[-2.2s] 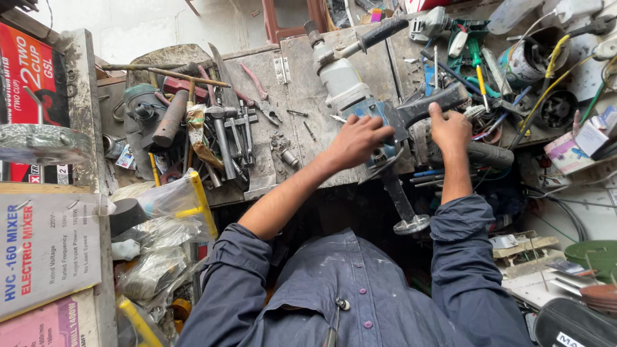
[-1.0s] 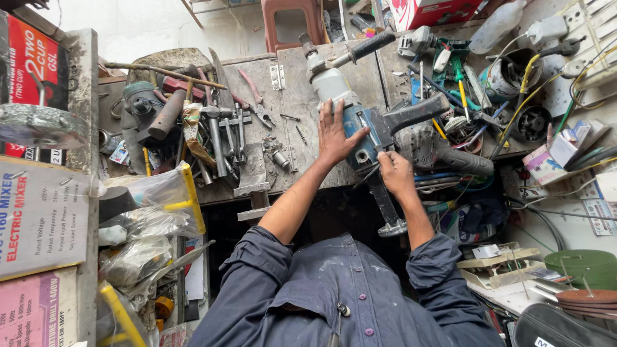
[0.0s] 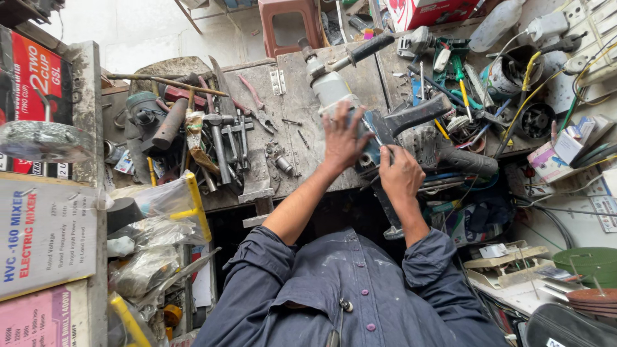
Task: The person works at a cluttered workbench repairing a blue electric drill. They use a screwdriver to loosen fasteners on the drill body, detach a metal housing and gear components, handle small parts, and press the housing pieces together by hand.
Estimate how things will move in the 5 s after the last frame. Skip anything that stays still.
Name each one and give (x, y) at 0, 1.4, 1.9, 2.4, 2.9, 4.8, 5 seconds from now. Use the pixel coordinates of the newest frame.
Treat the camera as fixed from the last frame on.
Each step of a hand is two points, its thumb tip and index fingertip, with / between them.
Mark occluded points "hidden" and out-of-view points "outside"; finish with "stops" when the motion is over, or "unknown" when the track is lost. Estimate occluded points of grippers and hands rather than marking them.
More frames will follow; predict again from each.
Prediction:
black-handled screwdriver: (382, 146) (381, 154) (386, 152) stops
left hand: (374, 137)/(362, 110) (384, 156)/(385, 146) (382, 153)/(383, 144) (387, 166)/(391, 152) (381, 170)/(392, 155) (376, 169)/(390, 157) (377, 166)/(389, 156)
right hand: (382, 147)/(387, 148) (379, 161)/(386, 156) (395, 163)/(404, 159) (385, 174)/(399, 169) (389, 179)/(398, 173) unknown

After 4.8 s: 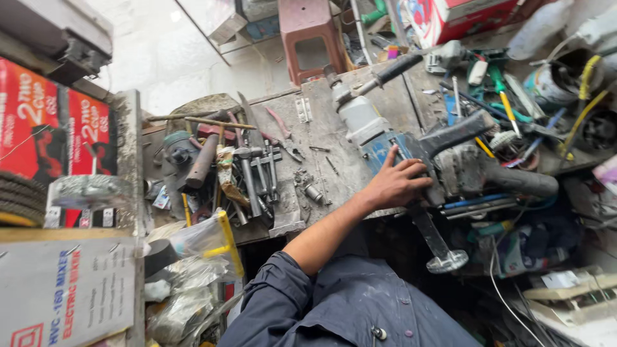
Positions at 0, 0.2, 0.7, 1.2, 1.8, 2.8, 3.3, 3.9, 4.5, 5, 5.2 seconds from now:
black-handled screwdriver: (422, 176) (425, 179) (424, 182) (422, 183) (425, 182) (426, 188) (427, 189) (423, 182) stops

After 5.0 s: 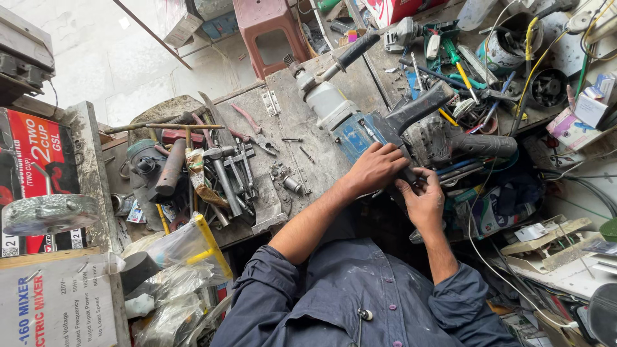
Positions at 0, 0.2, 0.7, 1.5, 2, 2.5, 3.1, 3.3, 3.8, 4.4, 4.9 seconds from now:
left hand: (397, 176)/(403, 165) (395, 174)/(403, 159) (395, 175)/(403, 160) (397, 173)/(402, 161) (396, 173)/(406, 160) (397, 177)/(406, 165) (397, 170)/(404, 162) (395, 173)/(405, 162) (396, 171)/(404, 164) (402, 184)/(414, 176) (412, 192)/(424, 184)
right hand: (403, 179)/(412, 171) (408, 176)/(409, 175) (404, 180)/(412, 172) (408, 177)/(412, 173) (400, 179)/(414, 170) (401, 179)/(414, 170) (405, 181)/(411, 176) (403, 179)/(413, 174) (411, 176)/(417, 167) (367, 127)/(374, 124) (375, 125)/(381, 123)

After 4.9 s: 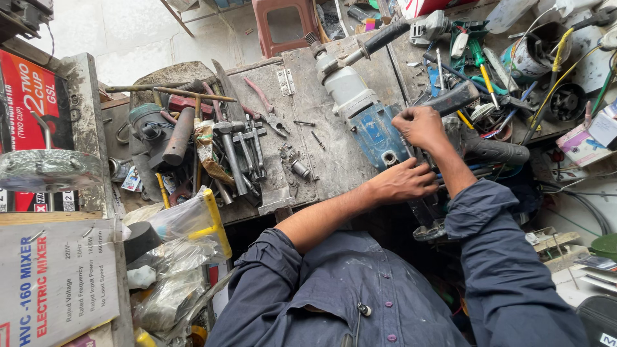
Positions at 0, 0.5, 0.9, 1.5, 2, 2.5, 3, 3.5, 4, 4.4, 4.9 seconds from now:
black-handled screwdriver: (413, 161) (404, 152) (397, 145) (377, 168) (373, 166) (373, 166) (373, 163) (372, 164) (374, 168) stops
long thin screw: (400, 132) (331, 124) (339, 119) hidden hidden hidden hidden hidden hidden hidden hidden
left hand: (422, 192)/(435, 185) (424, 189)/(441, 180) (413, 172)/(418, 164) (359, 139)/(355, 125) (359, 144)/(358, 148) (360, 144)/(359, 149) (365, 142)/(358, 152) (378, 154)/(371, 166) (377, 164)/(372, 170) (378, 164)/(372, 174) (381, 169)/(374, 168)
right hand: (393, 119)/(399, 119) (342, 125)/(351, 118) (425, 151)/(430, 142) (392, 186)/(384, 188) (386, 185)/(377, 194) (385, 185)/(377, 193) (382, 184)/(377, 186) (389, 185)/(383, 181) (382, 189)/(385, 184) (382, 188)/(382, 185) (385, 190)/(381, 189)

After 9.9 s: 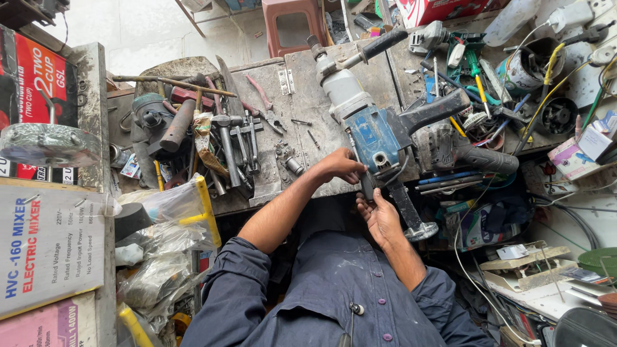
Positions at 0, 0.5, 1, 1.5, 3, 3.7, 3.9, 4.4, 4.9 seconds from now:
black-handled screwdriver: (362, 171) (361, 171) (365, 171) (365, 170) (395, 177) (373, 168) (373, 170) (332, 155) (328, 157)
long thin screw: hidden hidden hidden hidden (348, 132) (350, 134) (340, 137) (317, 145) hidden
left hand: (366, 167)/(360, 170) (366, 169)/(360, 168) (366, 169)/(360, 167) (368, 167)/(361, 165) (348, 135)/(345, 129) (352, 142)/(346, 135) (358, 149)/(352, 145) (313, 140)/(313, 138) (332, 99)/(321, 96)
right hand: (376, 190)/(367, 190) (369, 193)/(367, 189) (372, 192)/(372, 188) (372, 193)/(376, 186) (393, 187)/(383, 182) (373, 181)/(365, 177) (374, 181)/(366, 178) (334, 169)/(340, 155) (365, 170)/(372, 156)

